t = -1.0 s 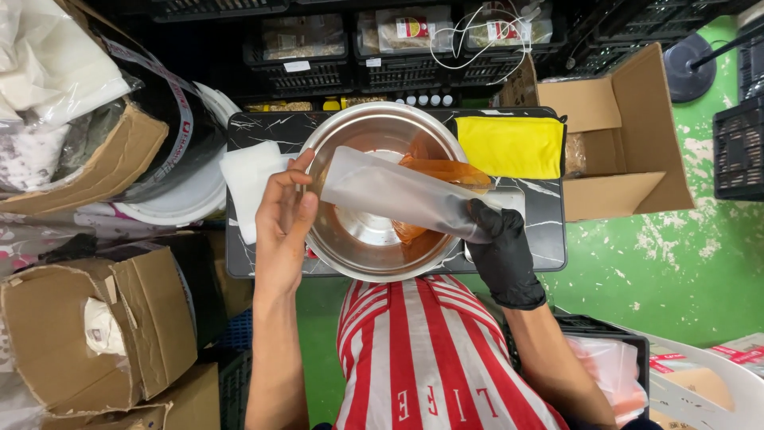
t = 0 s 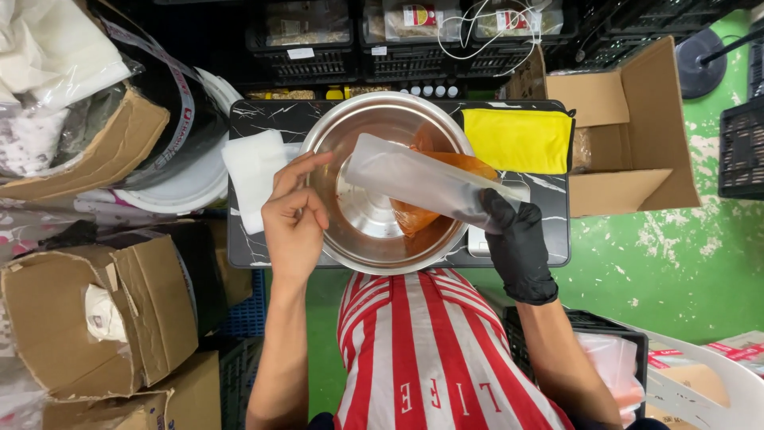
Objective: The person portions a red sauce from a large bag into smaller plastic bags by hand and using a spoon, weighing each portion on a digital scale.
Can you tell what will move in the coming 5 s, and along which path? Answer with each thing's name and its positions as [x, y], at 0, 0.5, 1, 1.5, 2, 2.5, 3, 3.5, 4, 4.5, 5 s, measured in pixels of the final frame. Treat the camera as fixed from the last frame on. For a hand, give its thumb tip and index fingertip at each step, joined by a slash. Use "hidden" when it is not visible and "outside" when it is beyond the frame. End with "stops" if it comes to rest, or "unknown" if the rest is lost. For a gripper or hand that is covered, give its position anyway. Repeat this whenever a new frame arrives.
small clear plastic bag: [424, 183] [418, 183] [404, 213] [380, 290] [363, 229] [360, 211] [367, 211] [369, 210] [367, 214] [367, 215] [373, 221]
metal spoon: hidden hidden [461, 179] [461, 179] [461, 181] [449, 182] [449, 184] [449, 178] [449, 177] [448, 167] [448, 166]
left hand: [314, 204]/[328, 229] [327, 206]/[340, 230] [317, 193]/[324, 188] [425, 311]/[444, 239] [358, 188]/[352, 187] [373, 187]/[336, 174] [383, 189]/[355, 165] [382, 190]/[358, 164] [382, 191]/[359, 166] [383, 194]/[361, 171] [374, 191]/[365, 180]
right hand: [474, 219]/[476, 200] [485, 212]/[484, 192] [427, 218]/[422, 206] [410, 278]/[410, 258] [486, 177]/[498, 173] [465, 184]/[466, 184] [462, 184]/[472, 160] [465, 180]/[478, 169] [464, 172]/[478, 159] [467, 162]/[478, 156] [448, 160]/[452, 162]

